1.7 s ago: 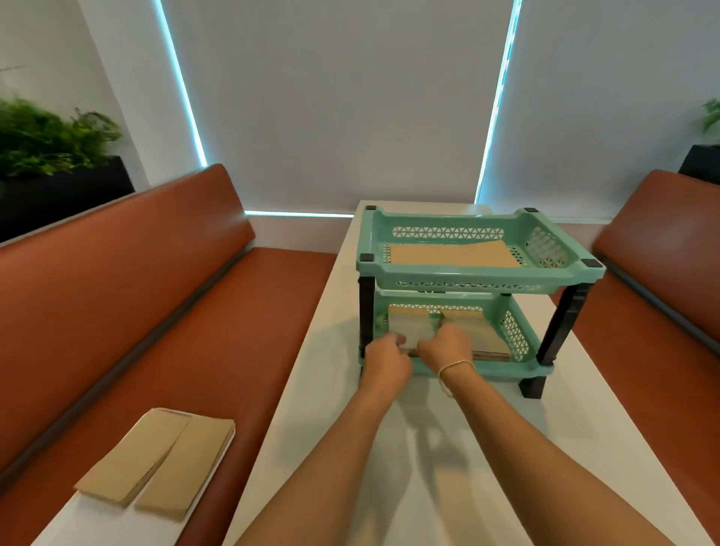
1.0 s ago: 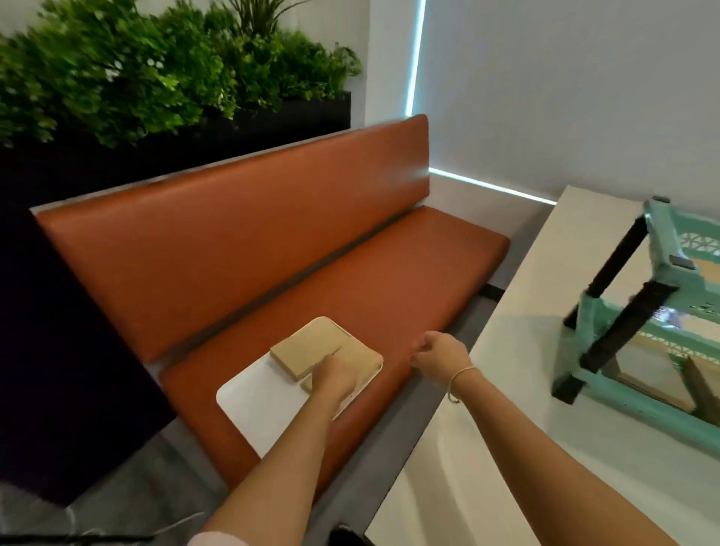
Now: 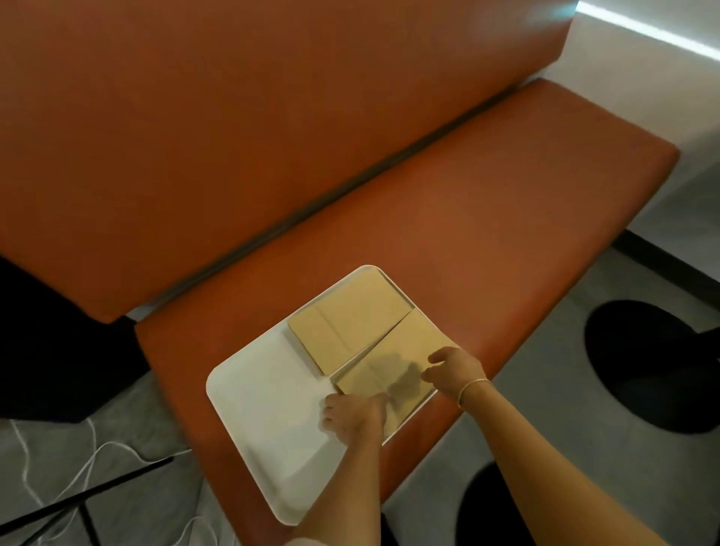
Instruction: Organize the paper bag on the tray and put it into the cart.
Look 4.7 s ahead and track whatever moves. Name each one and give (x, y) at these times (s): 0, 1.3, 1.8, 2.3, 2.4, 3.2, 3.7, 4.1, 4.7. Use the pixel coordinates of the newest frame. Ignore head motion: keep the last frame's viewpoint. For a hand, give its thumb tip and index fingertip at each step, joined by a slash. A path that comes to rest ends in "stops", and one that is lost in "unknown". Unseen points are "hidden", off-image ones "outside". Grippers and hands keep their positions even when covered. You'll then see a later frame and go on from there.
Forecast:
stack of brown paper bags: (396, 367) (412, 376) outside hidden hidden hidden hidden hidden hidden
left hand: (384, 394)/(338, 402) (392, 406)/(384, 402) outside/(515, 524) unknown
right hand: (427, 369)/(430, 356) (448, 374)/(449, 357) outside unknown

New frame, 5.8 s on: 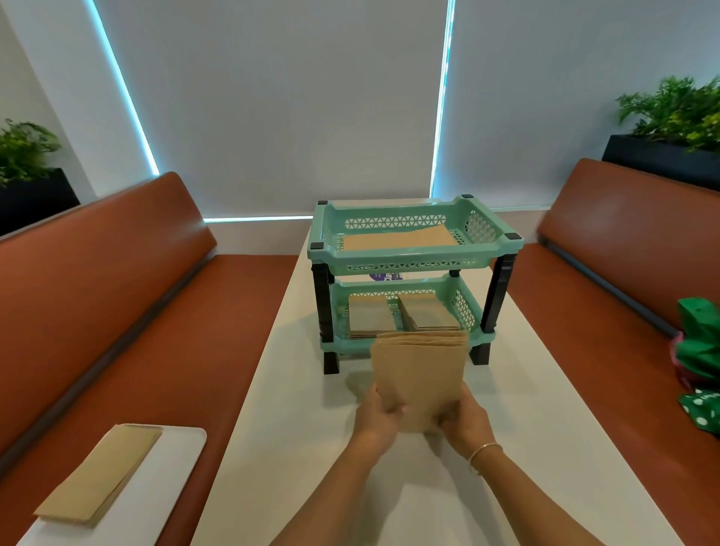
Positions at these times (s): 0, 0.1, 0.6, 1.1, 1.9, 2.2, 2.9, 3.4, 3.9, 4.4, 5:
stack of brown paper bags: (420, 378) (424, 380) (420, 379) (414, 376) (416, 403) (414, 403) (407, 363) (426, 389) (429, 387) (444, 372) (427, 285)
left hand: (403, 403)/(396, 379) (401, 415)/(395, 394) (401, 416)/(392, 395) (374, 385)/(370, 360) (381, 400)/(368, 384) (385, 399)/(367, 380) (422, 418)/(415, 392) (404, 403)/(396, 377) (412, 395)/(399, 378) (411, 414)/(395, 401) (384, 309)/(370, 289)
right hand: (440, 415)/(440, 385) (437, 423)/(435, 407) (443, 431)/(438, 424) (459, 386)/(465, 357) (455, 408)/(457, 379) (451, 406)/(454, 376) (440, 402)/(444, 378) (439, 413)/(446, 378) (442, 413)/(446, 381) (428, 416)/(436, 401) (459, 295)/(480, 267)

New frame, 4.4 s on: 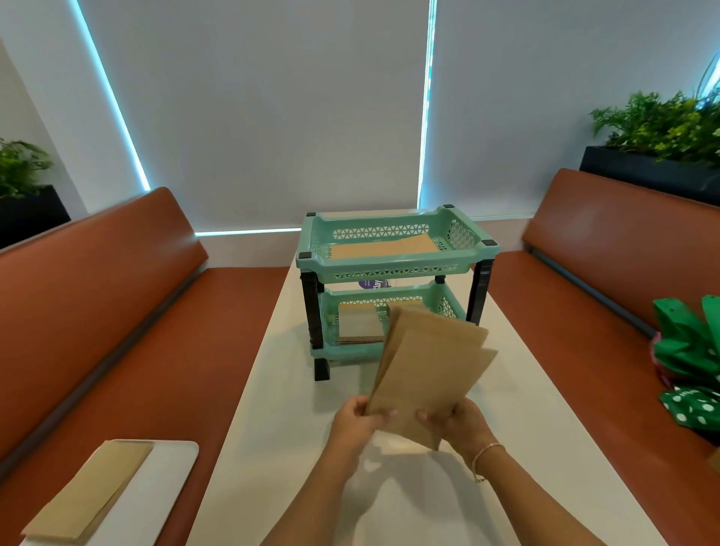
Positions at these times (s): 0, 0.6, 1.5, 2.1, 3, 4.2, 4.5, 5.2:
stack of brown paper bags: (429, 373) (408, 289) (391, 222) (388, 164) (377, 184) (392, 242) (395, 217) (394, 222)
left hand: (398, 414)/(383, 402) (368, 313)/(356, 294) (361, 214)/(355, 213) (357, 183)/(361, 182) (358, 176)/(355, 173) (364, 255)/(336, 245) (364, 227)/(346, 215) (365, 217)/(350, 207)
right hand: (414, 416)/(421, 401) (438, 297)/(457, 270) (432, 219)/(431, 222) (407, 162)/(410, 166) (399, 196)/(399, 193) (406, 240)/(413, 238) (419, 219)/(412, 202) (429, 219)/(424, 204)

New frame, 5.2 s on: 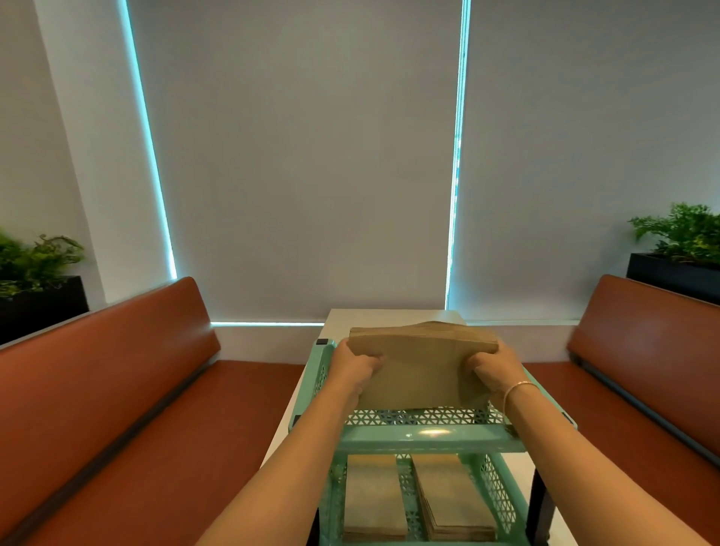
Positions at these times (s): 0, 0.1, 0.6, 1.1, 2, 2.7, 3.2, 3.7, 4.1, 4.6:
stack of brown paper bags: (423, 366) (423, 360) (421, 368) (411, 303) (427, 343) (414, 385) (415, 396) (418, 397) (416, 396) (400, 386)
left hand: (386, 358)/(369, 340) (387, 349)/(367, 332) (383, 362)/(365, 348) (432, 355)/(412, 333) (406, 391)/(397, 364) unknown
right hand: (469, 365)/(461, 346) (467, 364)/(458, 344) (454, 371)/(453, 345) (431, 346)/(434, 337) (437, 372)/(437, 352) (470, 388)/(473, 389) (464, 396)/(469, 402) (465, 395)/(474, 398) (462, 396)/(466, 403) (439, 371)/(426, 361)

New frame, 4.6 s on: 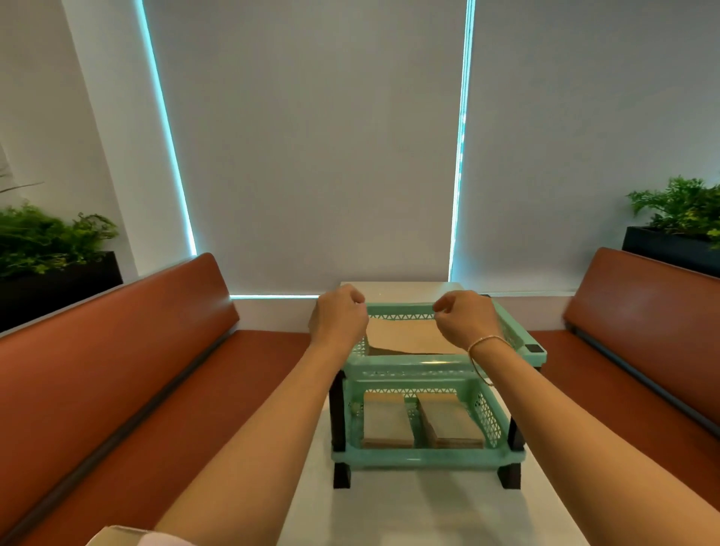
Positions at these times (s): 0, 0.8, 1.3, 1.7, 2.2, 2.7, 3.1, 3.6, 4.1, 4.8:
stack of brown paper bags: hidden outside outside outside outside outside (90, 534) (317, 535) outside outside
left hand: (358, 298)/(360, 294) outside outside outside outside outside (38, 545)/outside (276, 530)/(270, 518) outside/(368, 504) (414, 537)/(391, 501)
right hand: (440, 312)/(429, 306) (121, 526)/(113, 531) outside outside outside (101, 541)/(136, 495) (132, 478)/(158, 445) (356, 506)/(373, 463) outside/(496, 509) outside/(499, 542)

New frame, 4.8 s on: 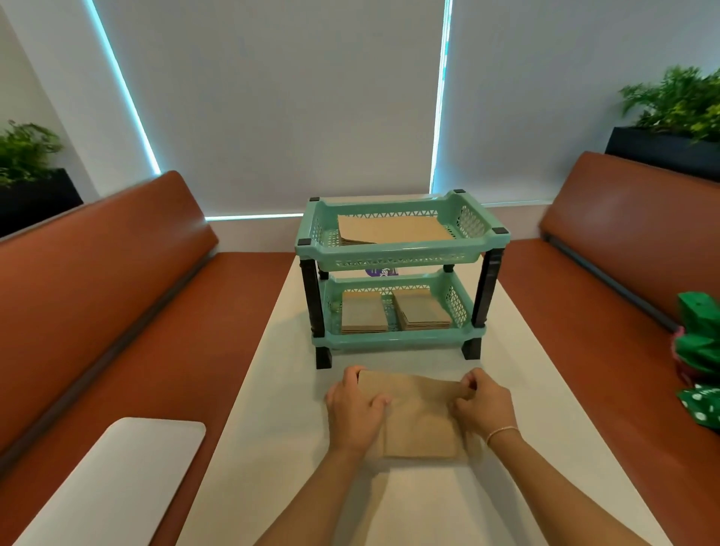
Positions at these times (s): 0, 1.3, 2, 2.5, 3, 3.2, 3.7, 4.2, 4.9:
stack of brown paper bags: (416, 415) (416, 468) (417, 455) (406, 395) (430, 459) (427, 477) (420, 473) (453, 429) (445, 435)
left hand: (386, 392)/(366, 368) (393, 465)/(372, 435) (381, 454)/(366, 422) (399, 399)/(386, 382) (364, 463)/(354, 436) (387, 458)/(376, 431) (395, 511)/(387, 468) (406, 446)/(403, 433) (424, 461)/(412, 422)
right hand: (456, 404)/(457, 391) (455, 480)/(455, 453) (460, 465)/(458, 448) (429, 462)/(437, 401) (485, 473)/(483, 443) (474, 471)/(463, 443) (474, 453)/(458, 446) (447, 459)/(454, 433) (434, 462)/(445, 435)

